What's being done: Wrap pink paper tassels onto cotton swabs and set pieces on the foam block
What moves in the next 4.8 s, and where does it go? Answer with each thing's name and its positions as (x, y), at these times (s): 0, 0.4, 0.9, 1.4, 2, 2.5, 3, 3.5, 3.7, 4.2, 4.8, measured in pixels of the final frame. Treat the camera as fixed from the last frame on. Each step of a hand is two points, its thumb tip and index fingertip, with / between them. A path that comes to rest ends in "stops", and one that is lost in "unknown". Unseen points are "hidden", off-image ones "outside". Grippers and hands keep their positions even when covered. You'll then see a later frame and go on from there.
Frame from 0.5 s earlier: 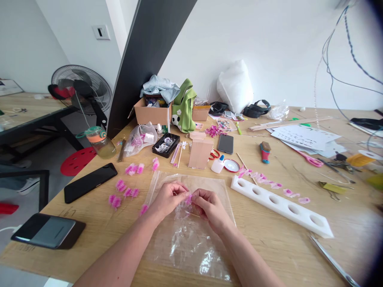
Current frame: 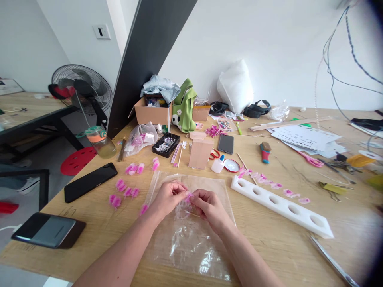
left hand: (190, 193)/(188, 198) (182, 191)/(196, 181) (190, 194)/(198, 197) (190, 192)/(191, 193) (191, 194)/(192, 199) (194, 192)/(191, 201) (193, 196)/(191, 198) (192, 196)/(190, 199) (192, 196)/(191, 199) (194, 194)/(189, 202) (191, 196)/(190, 199)
right hand: (188, 196)/(193, 204) (196, 195)/(198, 197) (198, 196)/(199, 198) (198, 185)/(193, 193) (191, 193)/(191, 197) (192, 193)/(193, 197) (193, 191)/(193, 197) (190, 192)/(191, 198) stops

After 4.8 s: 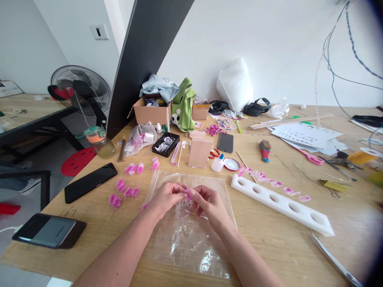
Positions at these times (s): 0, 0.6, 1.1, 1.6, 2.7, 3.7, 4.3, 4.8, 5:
pink paper tassel piece: (188, 193) (187, 191) (188, 192) (190, 195) (191, 181) (195, 188) (195, 187) (194, 185) (191, 184)
left hand: (190, 195)/(190, 198) (191, 194)/(189, 197) (190, 192)/(188, 197) (181, 176)/(182, 175) (182, 185)/(185, 190) (186, 190)/(191, 195) (186, 190)/(190, 194) (185, 189)/(190, 194) (183, 187)/(187, 192)
right hand: (189, 190)/(190, 198) (188, 190)/(190, 198) (189, 190)/(192, 199) (192, 192)/(195, 199) (206, 179)/(197, 187) (194, 190)/(196, 195) (194, 188)/(197, 196) (197, 188)/(199, 195) (202, 187)/(202, 192)

